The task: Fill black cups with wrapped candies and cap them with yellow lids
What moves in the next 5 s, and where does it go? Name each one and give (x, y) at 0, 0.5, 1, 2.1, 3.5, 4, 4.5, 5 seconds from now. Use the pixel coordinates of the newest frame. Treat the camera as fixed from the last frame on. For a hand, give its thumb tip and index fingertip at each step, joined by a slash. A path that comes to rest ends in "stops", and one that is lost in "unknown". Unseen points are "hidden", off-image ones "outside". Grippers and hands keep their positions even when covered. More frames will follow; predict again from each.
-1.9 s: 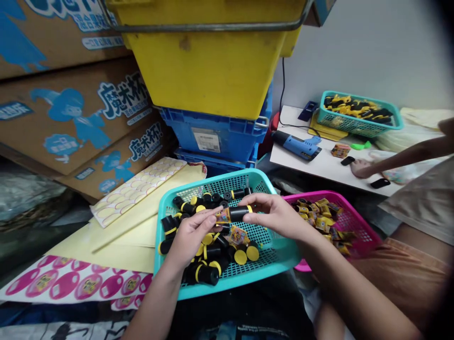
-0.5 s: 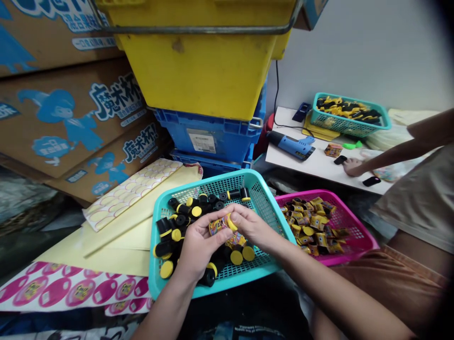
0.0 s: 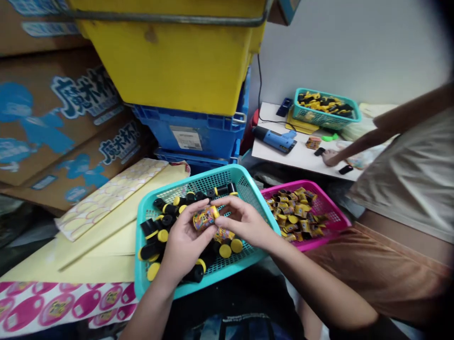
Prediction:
black cup with yellow lid: hidden hidden hidden (240, 211) (233, 167) (230, 172) (230, 171) (234, 171)
orange printed wrapper sleeve: hidden hidden (228, 235) (219, 217) (215, 177) (216, 176) (215, 172) (216, 170)
left hand: (217, 225)/(210, 204) (209, 217)/(210, 208) (222, 230)/(226, 231) (231, 226)/(225, 208) (211, 174)/(211, 173) (209, 174)/(210, 171) (209, 167)/(210, 166) (209, 165)/(209, 164)
right hand: (216, 221)/(212, 207) (280, 201)/(279, 192) (243, 241)/(234, 236) (224, 218)/(223, 210) (239, 167)/(234, 163) (235, 167)/(232, 171) (233, 176)/(234, 170) (237, 175)/(236, 169)

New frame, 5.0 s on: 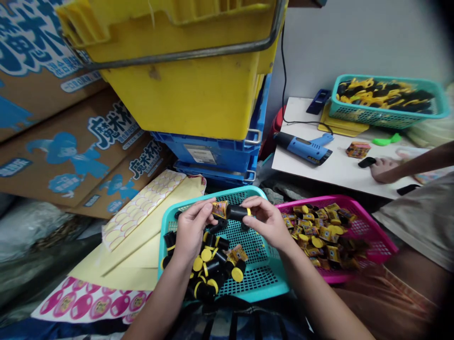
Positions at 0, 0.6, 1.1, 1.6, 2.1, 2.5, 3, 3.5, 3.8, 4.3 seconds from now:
black cup with yellow lid: (239, 212) (237, 213) (234, 226) (242, 222) hidden hidden hidden hidden hidden hidden
orange printed wrapper sleeve: (221, 210) (223, 214) (228, 226) (235, 220) hidden hidden hidden hidden hidden hidden
black cup with yellow lid: hidden hidden hidden hidden hidden (248, 217) (260, 245) (254, 232) (261, 224) (247, 226)
orange printed wrapper sleeve: hidden hidden hidden hidden hidden hidden (238, 233) (234, 236) (238, 225) (227, 225)
left hand: (212, 206)/(214, 200) (226, 217)/(227, 205) (241, 234)/(238, 218) (232, 224)/(231, 201) (225, 225)/(230, 225) (238, 250)/(242, 248) (226, 239)/(228, 251) (223, 247)/(227, 252) (217, 243)/(219, 254) (225, 221)/(221, 211)
right hand: (242, 219)/(242, 209) (239, 216)/(239, 207) (242, 217)/(226, 211) (250, 231)/(250, 213) (237, 225)/(238, 217) (237, 221)/(240, 219) (246, 227)/(243, 232) (240, 226)/(239, 236) (243, 220)/(242, 228) (229, 223)/(234, 233)

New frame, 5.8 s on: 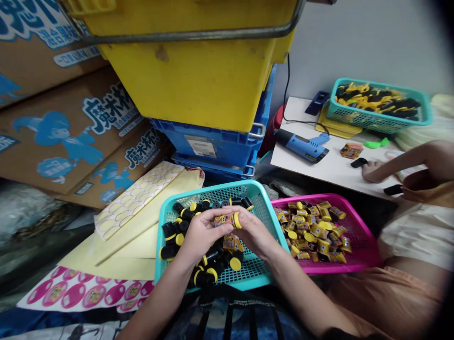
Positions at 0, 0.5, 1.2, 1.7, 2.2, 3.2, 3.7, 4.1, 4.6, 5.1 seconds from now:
black cup with yellow lid: (247, 204) (247, 204) (247, 204) (240, 199) (243, 214) (230, 225) (231, 230) (232, 228) (233, 229) hidden
orange printed wrapper sleeve: hidden hidden (231, 235) (211, 224) (217, 224) (221, 226) (220, 229) (221, 228) (227, 228) hidden
left hand: (234, 226)/(231, 213) (229, 219)/(230, 213) (230, 238)/(232, 232) (213, 224)/(206, 218) (214, 219)/(215, 217) (233, 230)/(230, 217) (228, 229)/(228, 220) (231, 237)/(231, 219) (239, 237)/(236, 221) (234, 230)/(232, 227)
right hand: (240, 213)/(226, 209) (244, 218)/(232, 209) (239, 231)/(237, 230) (244, 204)/(240, 200) (243, 222)/(238, 207) (237, 223)/(225, 217) (237, 225)/(229, 222) (243, 227)/(233, 214) (239, 227)/(232, 222) (301, 219)/(306, 206)

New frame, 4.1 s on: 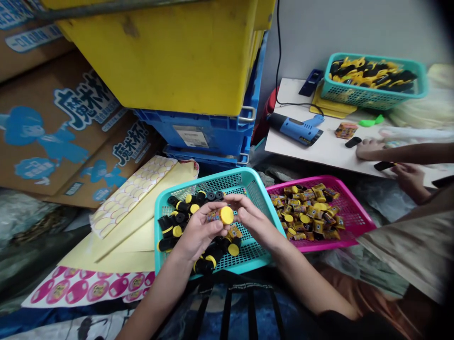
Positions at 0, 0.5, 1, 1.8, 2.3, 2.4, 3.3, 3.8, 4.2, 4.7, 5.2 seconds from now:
black cup with yellow lid: hidden hidden hidden (232, 235) (233, 211) (233, 211) (230, 205) (220, 210) (221, 214) (242, 208) hidden
orange printed wrapper sleeve: hidden hidden hidden (203, 218) (214, 212) (216, 210) (214, 211) (211, 211) (214, 215) (235, 208) hidden
left hand: (224, 223)/(224, 206) (232, 223)/(229, 208) (229, 218)/(228, 216) (204, 213)/(202, 203) (216, 215)/(212, 196) (216, 215)/(213, 199) (211, 207)/(216, 202) (221, 216)/(220, 203) (228, 222)/(223, 209) (228, 220)/(229, 198) (207, 232)/(212, 233)
right hand: (235, 213)/(225, 201) (231, 214)/(225, 210) (294, 201)/(298, 188) (239, 240)/(226, 234) (215, 212)/(220, 220) (217, 211)/(223, 219) (234, 201)/(231, 197) (225, 215)/(225, 203) (229, 210)/(217, 206) (248, 210)/(245, 199) (222, 227)/(221, 227)

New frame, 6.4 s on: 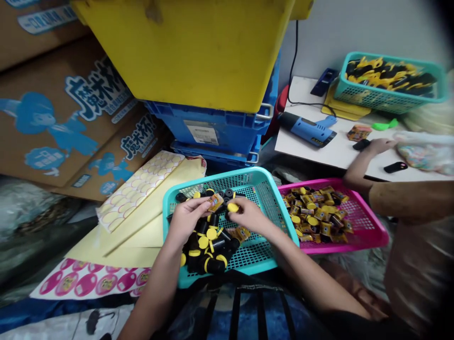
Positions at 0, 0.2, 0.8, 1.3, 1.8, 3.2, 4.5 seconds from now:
black cup with yellow lid: (233, 208) (240, 194) (235, 205) (233, 209) (239, 205) hidden hidden
orange printed wrapper sleeve: (214, 202) (216, 206) (224, 209) (223, 210) (232, 206) hidden hidden
black cup with yellow lid: hidden hidden hidden hidden hidden (257, 211) (243, 191)
orange printed wrapper sleeve: hidden hidden hidden hidden hidden (237, 206) (225, 201)
left hand: (212, 201)/(212, 198) (214, 205)/(214, 201) (222, 206)/(223, 200) (236, 214)/(231, 203) (238, 216)/(233, 194) (233, 209)/(225, 199) (219, 202)/(220, 201)
right hand: (231, 216)/(227, 207) (245, 197)/(243, 188) (236, 210)/(235, 201) (239, 203)/(226, 201) (243, 209)/(238, 195) (241, 211)/(244, 217) (251, 196)/(249, 183)

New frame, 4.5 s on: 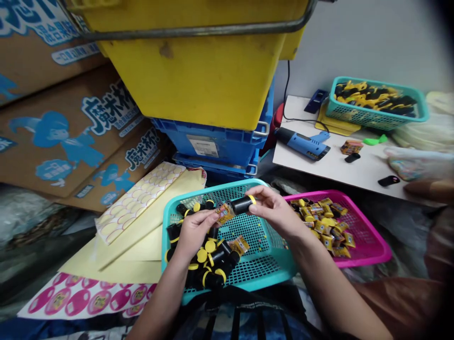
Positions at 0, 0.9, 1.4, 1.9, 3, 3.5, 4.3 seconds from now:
black cup with yellow lid: (243, 204) (238, 222) (239, 219) hidden hidden hidden hidden
orange printed wrapper sleeve: (225, 213) (228, 224) (230, 222) hidden hidden hidden hidden
orange printed wrapper sleeve: hidden hidden hidden (242, 245) (235, 215) (220, 214) (202, 216)
orange printed wrapper sleeve: hidden hidden hidden hidden (296, 191) (275, 208) (247, 231)
left hand: (220, 214)/(221, 214) (242, 231)/(238, 215) (243, 226)/(240, 212) (242, 246)/(247, 239) (232, 215)/(224, 205) (223, 213)/(216, 207) (198, 213)/(195, 213)
right hand: (250, 209)/(248, 196) (246, 212)/(231, 213) (246, 212)/(235, 209) (304, 205)/(302, 198) (233, 219)/(238, 228) (286, 179)/(289, 179) (258, 220)/(252, 219)

